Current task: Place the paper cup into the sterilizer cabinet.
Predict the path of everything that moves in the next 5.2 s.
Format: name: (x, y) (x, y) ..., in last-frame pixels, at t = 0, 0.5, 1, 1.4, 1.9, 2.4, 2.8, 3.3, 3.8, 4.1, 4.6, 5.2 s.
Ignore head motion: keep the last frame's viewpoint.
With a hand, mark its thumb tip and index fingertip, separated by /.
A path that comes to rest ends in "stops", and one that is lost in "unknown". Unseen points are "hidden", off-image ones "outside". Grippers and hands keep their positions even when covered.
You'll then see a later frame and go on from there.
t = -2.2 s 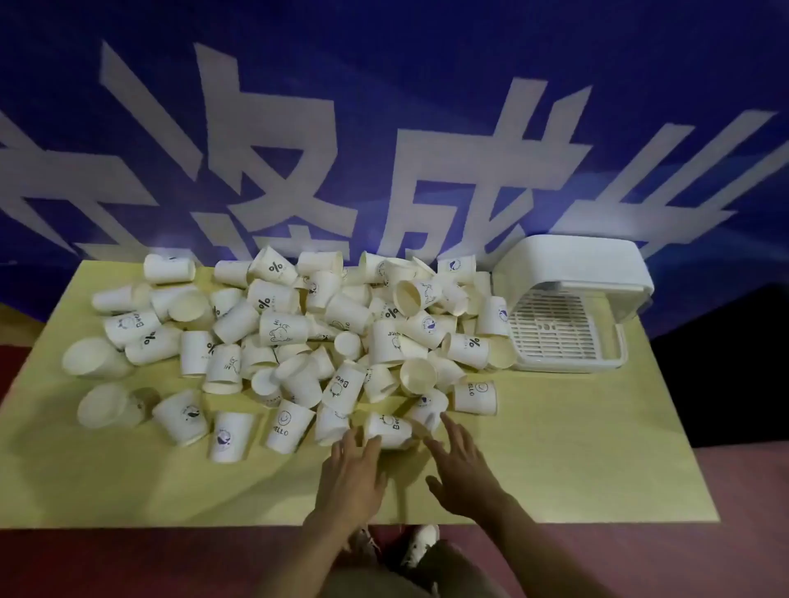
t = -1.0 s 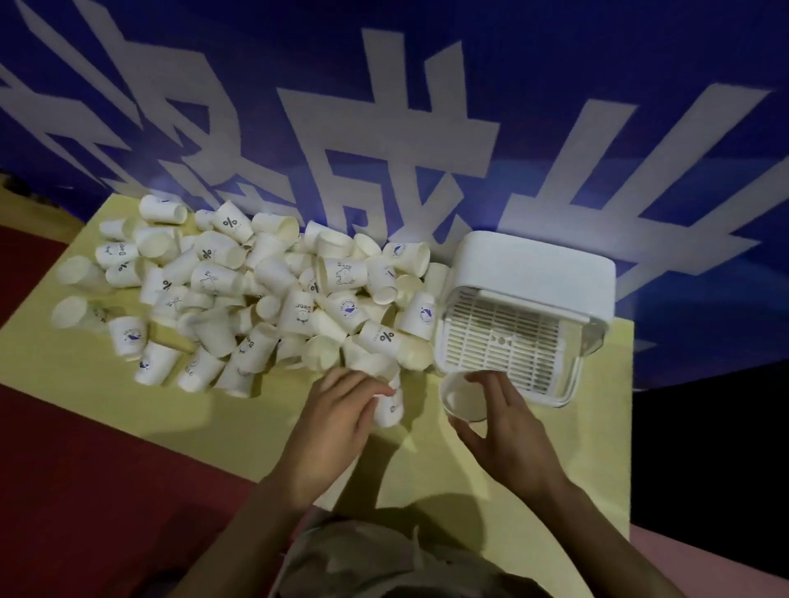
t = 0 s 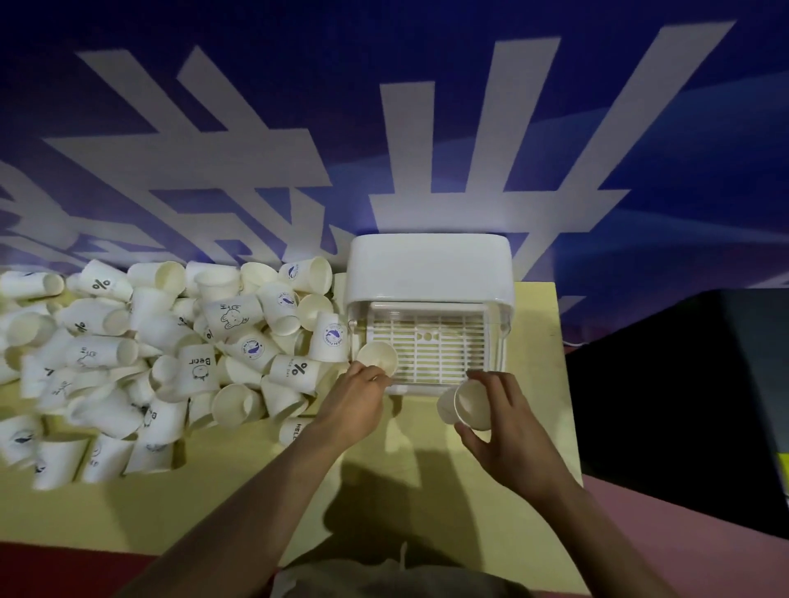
white paper cup with small logo: (466, 404) (381, 364) (380, 364) (381, 364) (381, 364) (381, 364) (381, 364) hidden hidden hidden hidden hidden
white HELLO paper cup: (296, 432) (296, 432) (310, 438) (274, 456) (226, 480) (206, 482) (289, 432) (394, 361) (390, 361) (382, 361) hidden hidden
white paper cup: (330, 382) (330, 382) (330, 382) (330, 382) (323, 390) (316, 398) (365, 460) (446, 464) (461, 438) (418, 375) (382, 362) (388, 361)
paper cup with blue logo: (329, 337) (329, 337) (329, 337) (329, 337) (329, 337) (329, 337) (329, 337) (329, 337) (329, 337) (329, 337) (329, 337) (331, 354)
left hand: (372, 396)/(390, 379) (337, 447)/(352, 417) (291, 482)/(301, 436) (293, 488)/(321, 442) (231, 507)/(229, 459) (204, 502)/(211, 461) (304, 452)/(303, 408) (392, 382)/(408, 345) (400, 387)/(407, 340) (382, 387)/(389, 349) (309, 397)/(304, 351) (331, 386)/(326, 330)
right hand: (457, 428)/(468, 377) (391, 388)/(373, 343) (377, 397)/(375, 341) (382, 436)/(382, 391) (309, 415)/(312, 362) (311, 418)/(326, 372) (358, 491)/(357, 434) (442, 495)/(447, 434) (459, 466)/(466, 409) (417, 402)/(425, 347) (378, 383)/(378, 339) (401, 410)/(404, 359)

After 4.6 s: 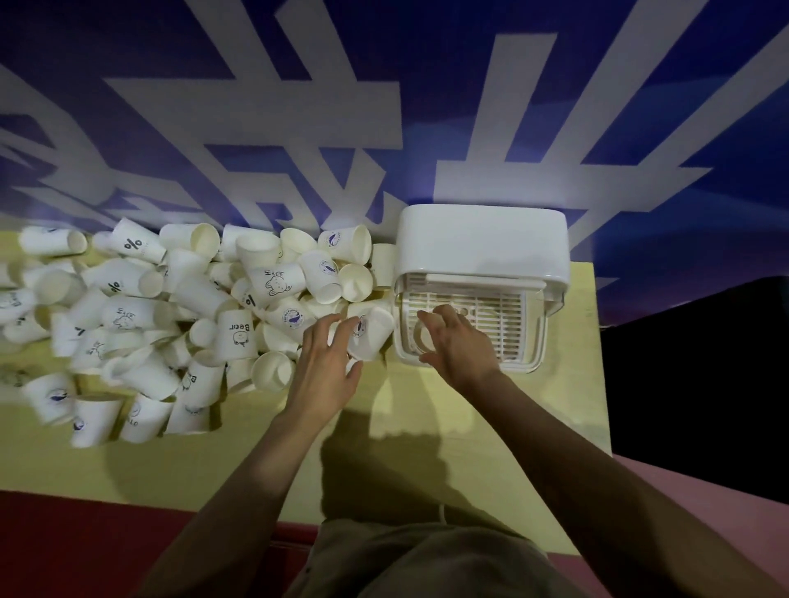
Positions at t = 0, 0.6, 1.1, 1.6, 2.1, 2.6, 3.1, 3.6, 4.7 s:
paper cup with blue logo: (371, 332) (375, 326) (312, 380) (228, 463) (217, 470) (349, 377) (434, 336) (430, 334) hidden
paper cup with percent sign: (337, 348) (337, 348) (337, 348) (337, 348) (339, 382) (420, 414) (462, 408) (483, 394) (427, 339)
left hand: (355, 367)/(351, 321) (372, 358)/(368, 302) (312, 408)/(299, 360) (244, 484)/(221, 434) (236, 491)/(234, 434) (362, 400)/(355, 347) (432, 359)/(447, 320) (429, 354)/(436, 309) (274, 419)/(262, 384)
right hand: (423, 356)/(424, 313) (450, 383)/(455, 333) (376, 395)/(379, 353) (336, 382)/(361, 339) (339, 417)/(351, 374) (422, 444)/(426, 398) (467, 429)/(472, 390) (485, 414)/(500, 366) (415, 361)/(414, 316)

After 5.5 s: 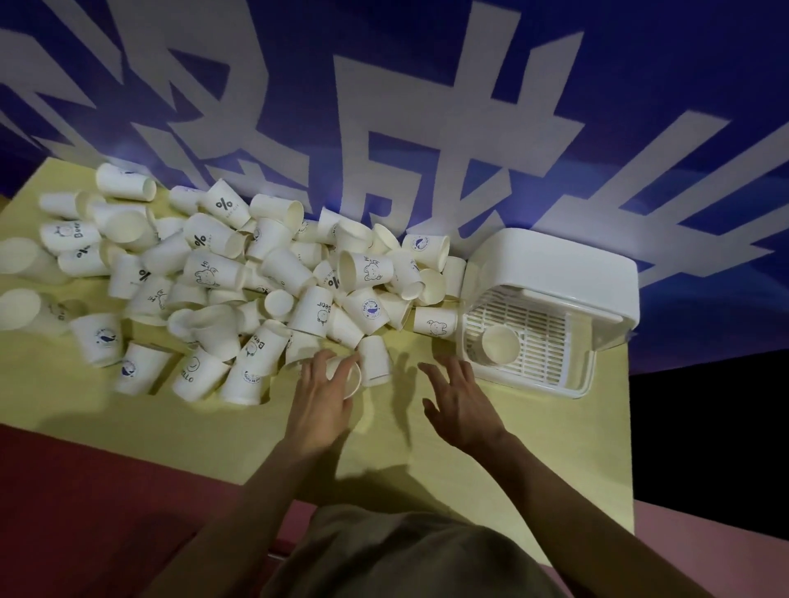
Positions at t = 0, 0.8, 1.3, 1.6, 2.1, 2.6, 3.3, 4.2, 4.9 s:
white paper cup: (344, 376) (271, 437) (378, 407) (462, 374) (519, 340) (495, 345) hidden hidden hidden
white paper cup with small logo: (375, 360) (376, 368) (438, 416) (502, 419) (540, 414) (545, 416) (494, 348) (498, 342) (498, 342)
paper cup with Deer print: (313, 311) (313, 311) (313, 311) (313, 311) (313, 311) (313, 311) (313, 311) (317, 302) (277, 377)
left hand: (347, 404)/(355, 360) (292, 455)/(288, 413) (379, 429)/(388, 382) (464, 394)/(473, 350) (509, 358)/(535, 322) (493, 365)/(509, 320) (383, 417)/(383, 386) (335, 347)/(331, 312) (295, 407)/(290, 368)
right hand: (426, 403)/(424, 365) (365, 417)/(368, 385) (437, 446)/(441, 408) (498, 428)/(502, 405) (538, 436)/(550, 404) (542, 432)/(559, 391) (486, 371)/(492, 329) (455, 395)/(458, 357) (351, 304)/(361, 273)

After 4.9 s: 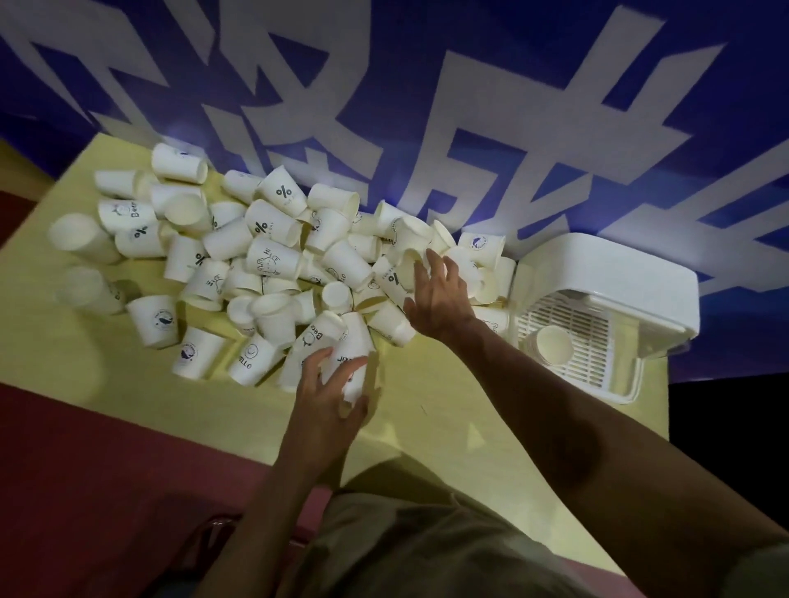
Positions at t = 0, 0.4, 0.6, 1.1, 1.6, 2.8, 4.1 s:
paper cup with Deer print: (349, 370) (378, 371) (436, 374) (592, 358) (565, 354) hidden hidden
paper cup with animal drawing: (417, 269) (490, 323) (559, 378) (648, 406) (654, 405) (544, 340) (550, 334)
left hand: (367, 401)/(363, 362) (396, 402)/(402, 365) (445, 405)/(447, 347) (591, 383)/(589, 332) (571, 373)/(578, 331) (470, 418)/(468, 383) (473, 292)/(460, 244)
right hand: (415, 300)/(424, 270) (476, 347)/(507, 311) (547, 401)/(585, 356) (646, 432)/(684, 382) (654, 426)/(683, 379) (540, 369)/(555, 322) (475, 341)/(479, 329)

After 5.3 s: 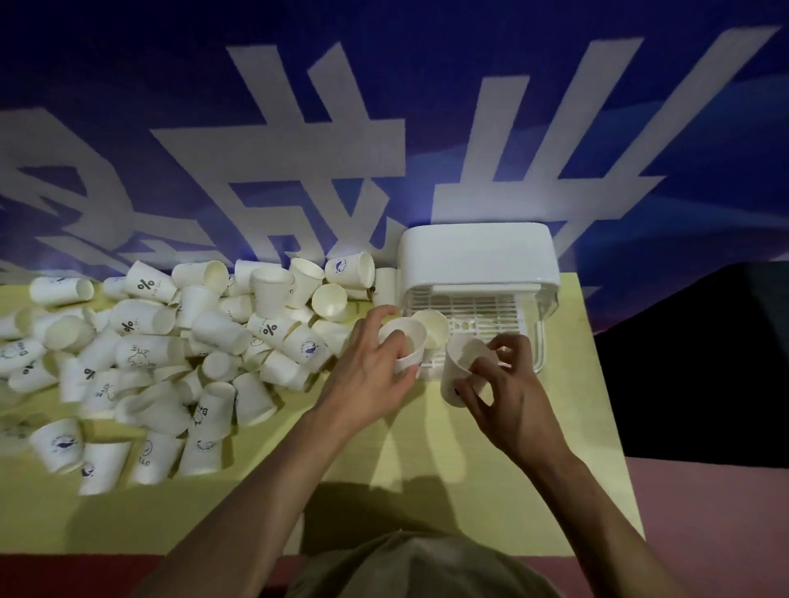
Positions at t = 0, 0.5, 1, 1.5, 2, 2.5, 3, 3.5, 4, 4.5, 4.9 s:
paper cup with blue logo: (402, 342) (441, 333) (449, 324) (445, 348) (441, 347) (435, 343) hidden hidden hidden hidden hidden
white printed paper cup: (466, 369) (494, 383) (502, 392) (500, 392) (480, 345) (450, 342) (434, 340) (424, 328) stops
paper cup with percent sign: (386, 286) (386, 286) (386, 286) (386, 286) (386, 286) (386, 286) (386, 286) (386, 286) (382, 284) (372, 300) (372, 337)
left hand: (413, 365)/(398, 357) (440, 361)/(452, 322) (440, 348)/(458, 316) (440, 369)/(443, 331) (447, 371)/(431, 320) (422, 383)/(409, 329) (388, 370)/(381, 339) (383, 330)/(386, 299) (400, 315)/(391, 298) (390, 335)/(383, 307) (388, 388)/(388, 353)
right hand: (462, 382)/(471, 377) (493, 403)/(502, 386) (497, 415)/(499, 369) (497, 409)/(503, 360) (482, 364)/(485, 320) (451, 361)/(446, 320) (430, 363)/(430, 319) (461, 383)/(463, 337) (469, 400)/(464, 356) (461, 356)/(452, 328) (394, 347)/(394, 300)

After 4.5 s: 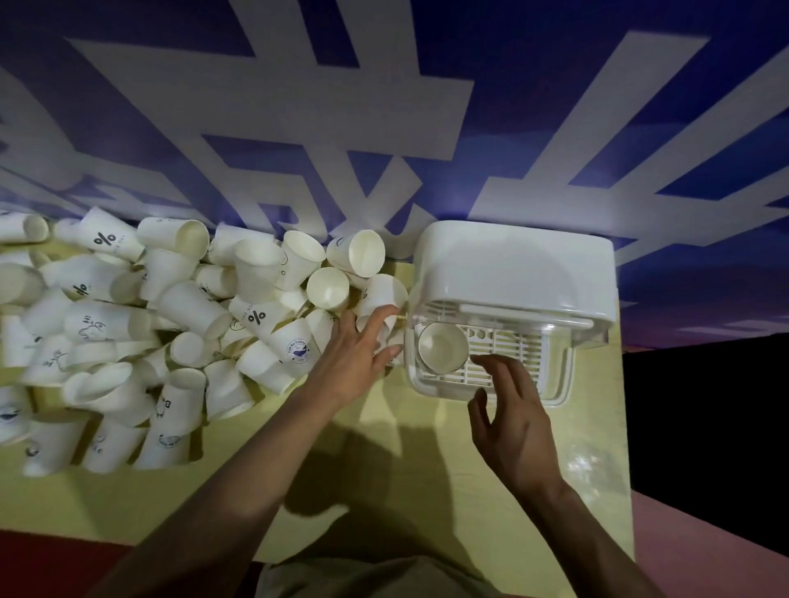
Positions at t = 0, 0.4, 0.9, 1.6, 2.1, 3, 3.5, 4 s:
paper cup with percent sign: (382, 305) (382, 378) (316, 453) (197, 437) (140, 456) (196, 490) (315, 479) (431, 376)
paper cup with animal drawing: (383, 345) (383, 345) (383, 345) (383, 345) (370, 347) (338, 426) (369, 460) (487, 438)
left hand: (398, 349)/(394, 312) (393, 441)/(398, 395) (347, 518)/(348, 485) (220, 460)/(201, 381) (167, 470)/(146, 424) (224, 519)/(224, 446) (341, 494)/(329, 446) (439, 402)/(455, 354)
right hand: (482, 394)/(476, 359) (406, 385)/(414, 326) (341, 455)/(351, 384) (272, 439)/(263, 380) (368, 372)/(366, 331) (317, 452)/(349, 409) (365, 479)/(383, 439) (481, 461)/(512, 409)

